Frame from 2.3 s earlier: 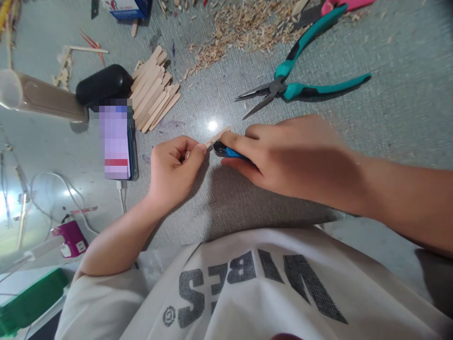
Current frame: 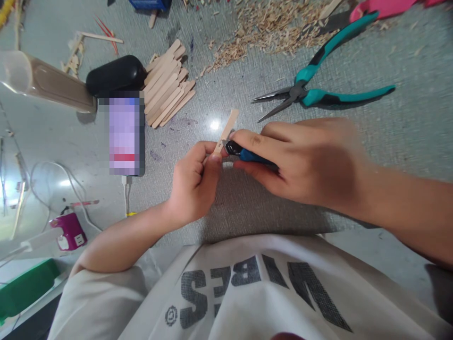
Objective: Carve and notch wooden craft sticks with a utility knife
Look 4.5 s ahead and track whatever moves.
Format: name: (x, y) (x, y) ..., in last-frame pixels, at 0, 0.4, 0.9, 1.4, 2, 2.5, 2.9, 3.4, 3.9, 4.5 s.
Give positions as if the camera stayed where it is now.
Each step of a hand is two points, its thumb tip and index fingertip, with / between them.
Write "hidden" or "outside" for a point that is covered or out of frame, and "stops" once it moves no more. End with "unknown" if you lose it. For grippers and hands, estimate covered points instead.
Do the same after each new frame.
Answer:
wooden craft stick: (224, 138) (219, 136) (242, 149) (244, 164) (246, 173) (246, 192) (238, 174) (233, 163) (237, 154) (265, 187)
blue utility knife: (255, 158) (311, 100) (272, 170) (271, 176) (278, 167) (266, 170) (273, 162) (289, 132) (303, 122) (380, 57)
left hand: (222, 149)/(224, 159) (220, 143)/(221, 158) (229, 176)/(238, 177) (251, 192)/(252, 163) (239, 179)/(240, 178) (232, 174)/(232, 186) (227, 177)/(228, 190) (217, 174)/(218, 194) (223, 160)/(220, 159) (248, 192)/(244, 202)
right hand: (237, 159)/(231, 140) (256, 122)/(262, 95) (249, 160)/(237, 157) (245, 169)/(244, 172) (239, 177)/(248, 183) (229, 192)/(266, 197) (253, 171)/(262, 170) (243, 145)/(263, 156) (248, 131)/(261, 135) (292, 99)/(314, 102)

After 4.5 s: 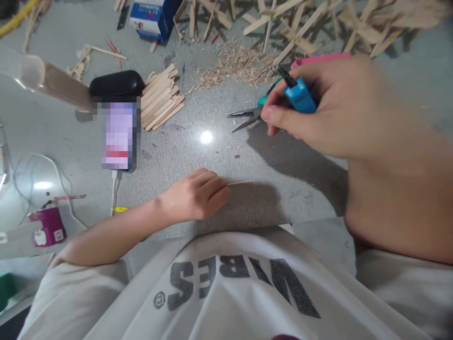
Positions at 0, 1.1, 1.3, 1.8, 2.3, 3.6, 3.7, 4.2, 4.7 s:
wooden craft stick: (236, 183) (221, 163) (217, 159) (221, 159) (222, 160) (222, 157) (217, 152) stops
blue utility knife: (299, 96) (254, 139) (241, 150) (229, 150) (230, 151) hidden hidden (233, 158) (235, 155)
left hand: (223, 187)/(221, 196) (225, 183)/(220, 150) (222, 176)/(212, 148) (219, 172)/(217, 145) (217, 173)/(222, 147) (221, 172)/(221, 141) (218, 164)/(214, 127) (201, 150)/(206, 161) (201, 159)/(201, 174)
right hand: (254, 117)/(266, 120) (228, 139)/(237, 146) (231, 154)/(235, 156) (229, 156)/(238, 154) (230, 157)/(236, 153) (243, 155)/(237, 159) (245, 150)/(238, 151) (224, 160)/(232, 171) (223, 159)/(222, 163)

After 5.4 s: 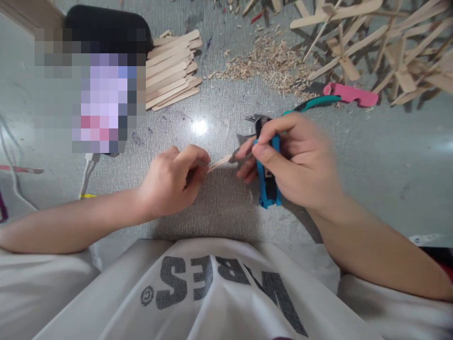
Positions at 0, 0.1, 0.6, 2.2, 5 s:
wooden craft stick: (217, 164) (216, 165) (217, 177) (225, 153) (225, 150)
blue utility knife: (268, 168) (270, 163) (280, 176) (286, 185) (277, 190)
left hand: (198, 166)/(204, 167) (199, 166)/(205, 168) (209, 182)/(220, 161) (209, 206)/(231, 169) (215, 204)/(233, 161)
right hand: (250, 144)/(261, 146) (257, 137)/(265, 138) (274, 164)/(258, 133) (238, 170)/(242, 166) (239, 170)/(235, 166)

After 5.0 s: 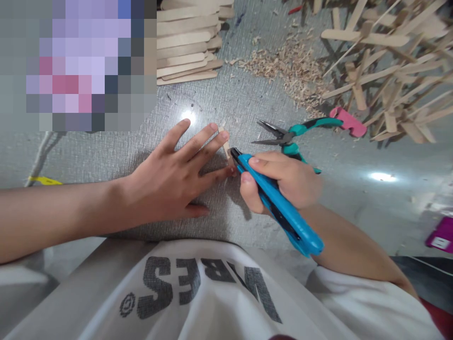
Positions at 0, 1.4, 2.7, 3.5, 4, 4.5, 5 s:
blue utility knife: (277, 202) (274, 206) (286, 204) (292, 204) (288, 204) (277, 209) (282, 207)
left hand: (205, 204)/(234, 163) (206, 203)/(232, 168) (214, 201)/(225, 169) (209, 194)/(229, 168) (203, 195)/(236, 171) (204, 195)/(238, 172) (203, 195)/(235, 175)
right hand: (240, 174)/(237, 169) (238, 177)/(238, 174) (246, 176)/(248, 168) (247, 177)/(251, 166) (245, 180)/(243, 173) (238, 182)/(239, 179) (244, 181)/(239, 178)

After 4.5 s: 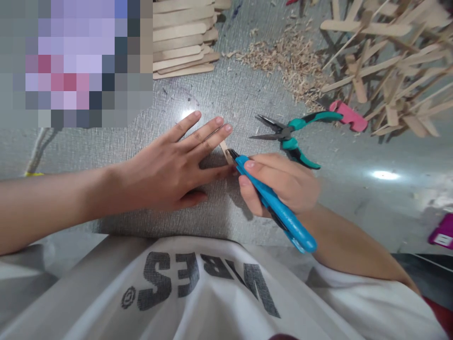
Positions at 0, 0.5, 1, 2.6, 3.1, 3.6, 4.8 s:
blue utility knife: (275, 203) (280, 201) (292, 200) (280, 200) (310, 170) (307, 175) (322, 187)
left hand: (202, 192)/(236, 168) (201, 191)/(233, 170) (204, 202)/(233, 172) (201, 205)/(230, 174) stops
right hand: (236, 178)/(237, 173) (241, 176)/(237, 172) (241, 169)/(237, 168) (244, 175)/(238, 174) (249, 159)/(252, 152) (250, 165)/(249, 154) (263, 160)/(264, 149)

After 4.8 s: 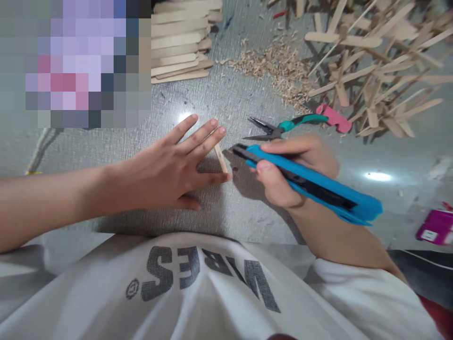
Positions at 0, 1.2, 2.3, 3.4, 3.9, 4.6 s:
wooden craft stick: (221, 157) (211, 177) hidden (268, 132) (261, 184) (260, 193)
blue utility knife: (308, 182) (152, 148) stops
teal needle-nose pliers: (283, 131) (284, 134) (209, 177) (278, 174) (282, 164) (281, 171)
left hand: (197, 204)/(228, 173) (203, 164)/(196, 162) unknown
right hand: (255, 159)/(256, 149) (269, 141)/(272, 128) (201, 179)/(204, 163) (235, 172)/(272, 151) (268, 166)/(260, 137) (267, 172)/(245, 147)

